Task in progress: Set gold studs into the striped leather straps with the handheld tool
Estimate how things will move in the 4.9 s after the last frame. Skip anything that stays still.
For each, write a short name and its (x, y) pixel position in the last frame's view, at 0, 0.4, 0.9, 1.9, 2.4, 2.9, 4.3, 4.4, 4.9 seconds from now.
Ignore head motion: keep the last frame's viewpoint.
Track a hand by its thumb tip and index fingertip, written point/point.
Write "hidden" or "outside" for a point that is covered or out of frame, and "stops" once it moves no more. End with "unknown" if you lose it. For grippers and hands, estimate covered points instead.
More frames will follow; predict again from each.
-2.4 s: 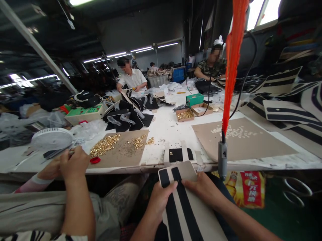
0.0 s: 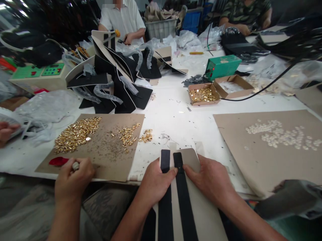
beige panel with black stripes: (186, 204) (187, 207) (191, 212) (191, 199) (191, 212) (190, 220) (188, 219) (188, 218) (192, 227)
grey electric screwdriver with orange strap: (290, 201) (290, 201) (290, 201) (290, 201) (290, 201) (290, 201) (283, 201) (282, 199) (240, 162)
left hand: (176, 169)/(177, 165) (175, 170)/(177, 162) (175, 171)/(181, 169) (183, 170)/(177, 161) (180, 171)/(179, 165) (180, 176)/(180, 171) (180, 173)/(181, 168) (180, 174)/(181, 168) (181, 176)/(182, 171)
right hand: (186, 164)/(190, 162) (185, 165)/(190, 162) (186, 166)/(189, 161) (282, 147)/(276, 146) unknown

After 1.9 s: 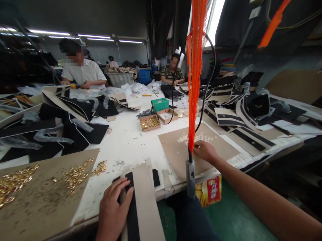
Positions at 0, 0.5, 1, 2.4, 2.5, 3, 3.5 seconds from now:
beige panel with black stripes: (141, 214) (139, 226) (139, 235) (137, 235) (138, 234) (140, 240) outside
grey electric screwdriver with orange strap: (191, 178) (191, 178) (191, 178) (191, 182) (191, 181) (139, 161) (130, 162)
left hand: (131, 188)/(129, 184) (130, 191)/(130, 186) (131, 196)/(129, 190) (129, 193)/(130, 187) (130, 193)/(130, 188) (131, 195)/(131, 189) (131, 196)/(131, 190)

